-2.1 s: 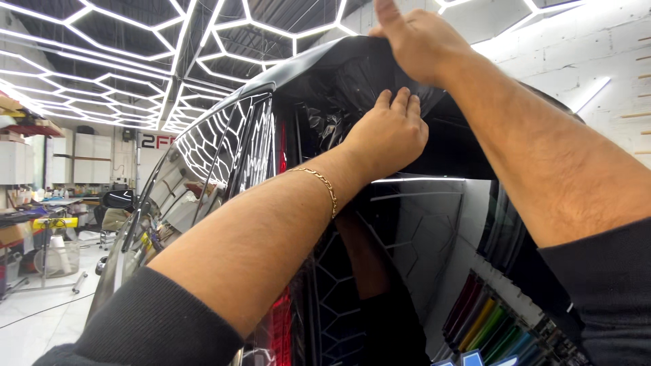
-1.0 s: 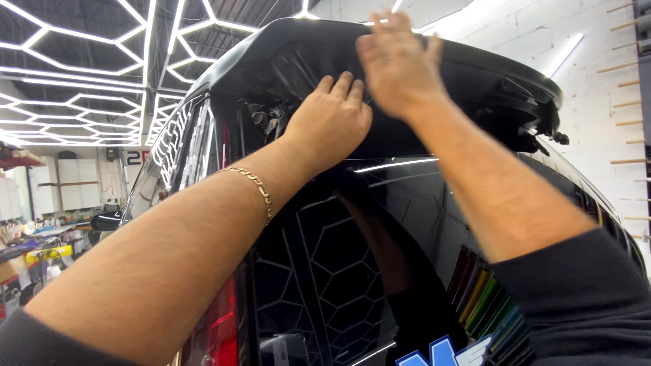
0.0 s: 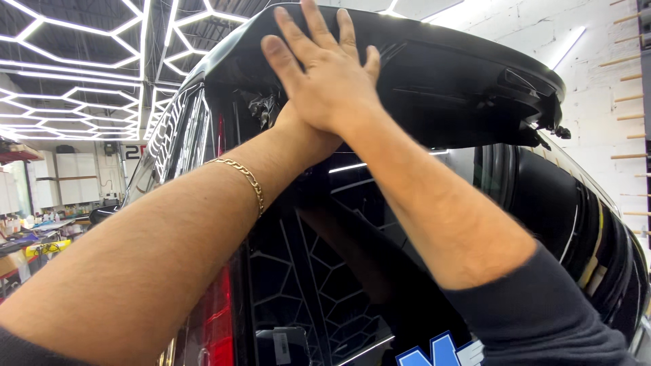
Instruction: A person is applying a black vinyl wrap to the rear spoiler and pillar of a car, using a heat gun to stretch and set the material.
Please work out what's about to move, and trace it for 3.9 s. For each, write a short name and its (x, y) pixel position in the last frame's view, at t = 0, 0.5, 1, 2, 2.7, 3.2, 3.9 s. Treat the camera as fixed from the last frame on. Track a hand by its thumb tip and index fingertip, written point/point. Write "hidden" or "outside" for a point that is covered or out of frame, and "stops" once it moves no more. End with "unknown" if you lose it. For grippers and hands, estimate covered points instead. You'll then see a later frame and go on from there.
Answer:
black vinyl wrap film: (277, 76) (314, 58) (307, 58) (323, 51) stops
left hand: (352, 114)/(371, 92) (338, 113)/(354, 88) (339, 111)/(349, 84) (340, 108)/(354, 83) (324, 106)/(357, 90) stops
right hand: (269, 41)/(282, 10) (434, 46)/(444, 25) (386, 25)/(402, 25) (403, 61)/(396, 53) (365, 59)/(367, 54) (372, 67)/(369, 64) (392, 54)/(393, 55)

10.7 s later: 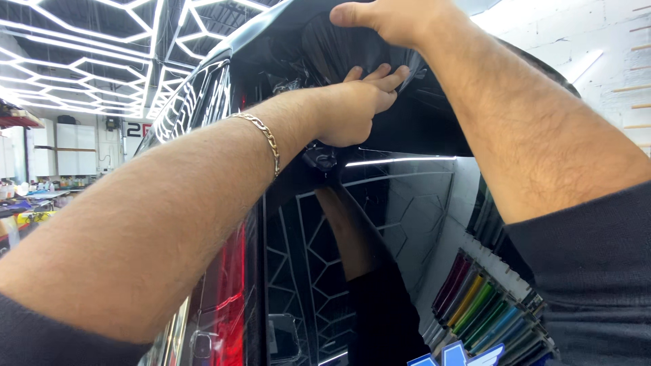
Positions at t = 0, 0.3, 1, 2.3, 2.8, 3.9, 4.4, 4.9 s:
black vinyl wrap film: (351, 55) (350, 57) (346, 49) (336, 26) (353, 35) (359, 49) (359, 38) (343, 63)
left hand: (341, 123)/(398, 90) (341, 121)/(401, 89) (334, 117)/(396, 84) (368, 94)/(395, 84) (347, 87)/(347, 42) (344, 92)/(354, 52) (352, 118)/(353, 51) outside/(307, 6)
right hand: (331, 13)/(367, 2) (328, 19)/(358, 12) (331, 16)/outside (428, 43)/(414, 23) (380, 64)/(363, 65) (391, 68)/(372, 65) (371, 78)/(365, 64) (380, 79)/(362, 66)

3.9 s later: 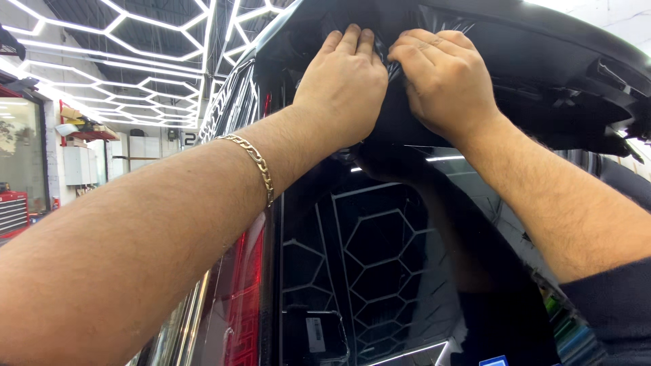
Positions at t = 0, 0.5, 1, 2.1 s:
black vinyl wrap film: (382, 43) (382, 32) (367, 59) (357, 51)
left hand: (369, 89)/(379, 47) (378, 116)/(378, 47) outside/(329, 5) outside
right hand: (416, 60)/(395, 58) (395, 72)/(388, 58) (407, 73)/(387, 61) (392, 71)/(373, 52)

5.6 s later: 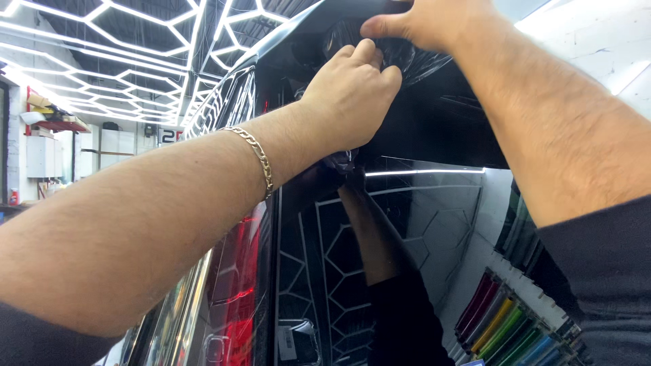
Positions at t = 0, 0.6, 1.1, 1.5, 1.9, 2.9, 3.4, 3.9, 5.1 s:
black vinyl wrap film: (351, 41) (357, 44) (355, 50) (353, 45) (356, 44) (364, 46) (362, 43) (370, 46) (342, 91)
left hand: (365, 97)/(374, 93) (371, 105)/(379, 89) (383, 87)/(380, 85) (374, 99)/(390, 94) (374, 99)/(398, 84) (375, 101)/(401, 86) (377, 105)/(397, 90) (394, 112)/(410, 83) (307, 20)/(306, 21)
right hand: (371, 69)/(370, 69) (367, 28)/(404, 2) (375, 26)/(414, 14) (378, 26)/(419, 32) (396, 26)/(417, 2) (423, 16)/(456, 36) (416, 31)/(455, 11) (430, 32)/(448, 26) (347, 85)/(342, 63)

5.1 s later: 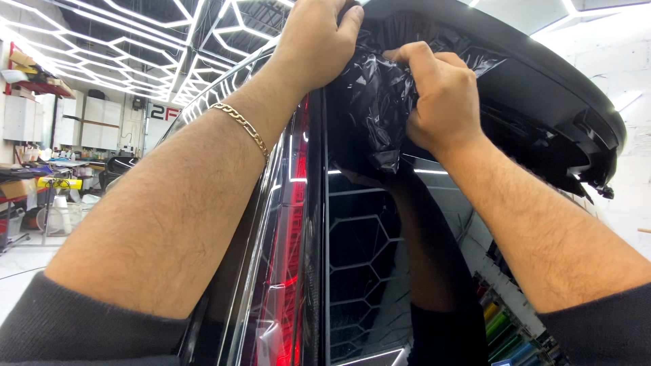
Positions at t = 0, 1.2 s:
left hand: (359, 9)/(355, 11) (360, 120)/(372, 75)
right hand: (393, 82)/(392, 58) (382, 93)/(382, 76)

